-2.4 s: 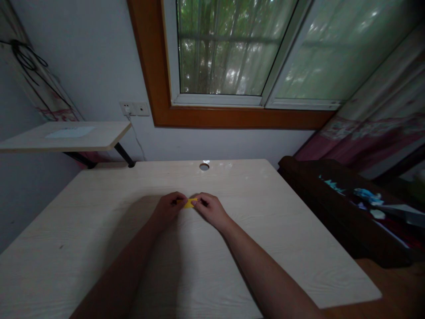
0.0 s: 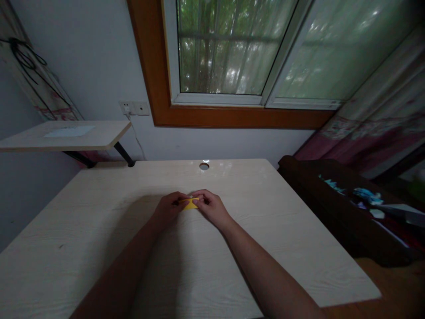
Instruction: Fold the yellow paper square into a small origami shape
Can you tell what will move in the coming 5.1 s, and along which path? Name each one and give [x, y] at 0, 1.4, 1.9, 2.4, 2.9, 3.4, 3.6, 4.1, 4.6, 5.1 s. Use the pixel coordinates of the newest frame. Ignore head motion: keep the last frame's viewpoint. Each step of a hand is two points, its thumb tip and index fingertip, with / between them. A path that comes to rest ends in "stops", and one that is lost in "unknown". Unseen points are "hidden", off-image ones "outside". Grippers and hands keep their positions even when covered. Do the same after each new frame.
left hand: [188, 202]/[189, 200] [185, 199]/[185, 193] [187, 200]/[187, 197] [186, 199]/[185, 194] [186, 200]/[186, 195] [187, 201]/[188, 196] [187, 201]/[188, 195] [187, 201]/[188, 194] [188, 203]/[188, 191] [188, 203]/[187, 189]

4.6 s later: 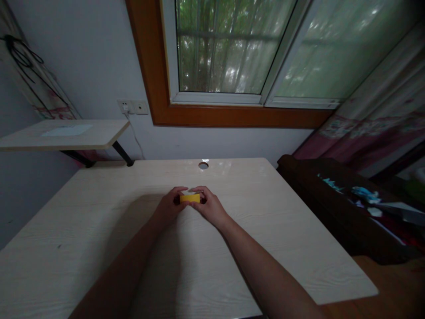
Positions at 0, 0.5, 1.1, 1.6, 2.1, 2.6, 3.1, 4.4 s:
folded yellow paper: [190, 198] [190, 198] [196, 192] [193, 195] [187, 199] [190, 198] [189, 202] [190, 204]
left hand: [187, 202]/[187, 190] [187, 202]/[186, 189] [181, 195]/[179, 184] [185, 198]/[186, 197] [184, 196]/[182, 189] [185, 198]/[185, 191] [187, 200]/[187, 201] [187, 202]/[187, 203]
right hand: [191, 204]/[193, 192] [191, 203]/[194, 193] [196, 198]/[201, 188] [194, 201]/[195, 189] [195, 198]/[193, 199] [197, 196]/[196, 196] [195, 198]/[194, 199] [193, 201]/[191, 203]

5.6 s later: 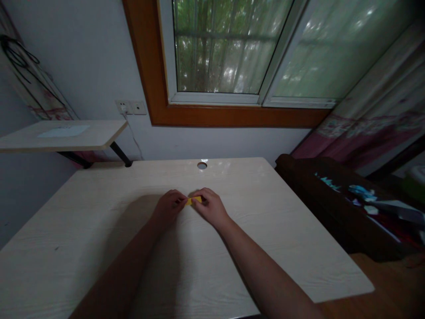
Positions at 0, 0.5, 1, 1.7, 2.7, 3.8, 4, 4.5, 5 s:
left hand: [186, 200]/[186, 202] [184, 199]/[185, 201] [184, 198]/[184, 201] [181, 196]/[182, 199] [187, 203]/[187, 205] [189, 206]/[190, 192] stops
right hand: [194, 199]/[192, 199] [198, 197]/[195, 197] [195, 197]/[193, 197] [202, 192]/[199, 194] [194, 202]/[190, 202] [199, 195]/[197, 199] [199, 195]/[197, 199] [198, 194]/[197, 198] [193, 200]/[193, 199]

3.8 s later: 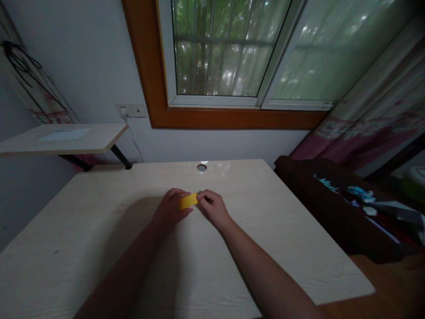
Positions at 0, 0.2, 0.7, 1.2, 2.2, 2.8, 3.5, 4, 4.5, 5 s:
left hand: [189, 208]/[190, 194] [188, 206]/[189, 194] [188, 206]/[189, 194] [188, 205]/[187, 194] [189, 206]/[189, 195] [189, 206]/[189, 195] [187, 203]/[188, 197] [186, 202]/[187, 204] stops
right hand: [199, 197]/[197, 201] [199, 198]/[197, 201] [198, 197]/[197, 201] [193, 202]/[194, 201] [192, 204]/[192, 203] [192, 204]/[193, 205] [195, 200]/[193, 203] [194, 202]/[192, 199] [194, 204]/[191, 205] [196, 200]/[194, 200]

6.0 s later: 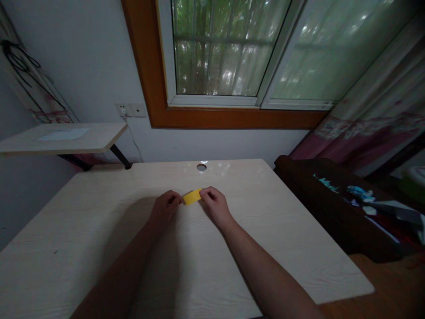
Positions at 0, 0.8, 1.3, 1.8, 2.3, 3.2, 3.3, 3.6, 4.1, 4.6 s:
left hand: [179, 198]/[181, 202] [187, 206]/[190, 195] [189, 209]/[192, 194] [190, 211]/[192, 192] [188, 207]/[190, 195] [189, 207]/[190, 199] stops
right hand: [202, 193]/[200, 196] [200, 194]/[198, 197] [200, 194]/[198, 198] [200, 195]/[197, 198] [200, 195]/[196, 199] [193, 203]/[192, 203] stops

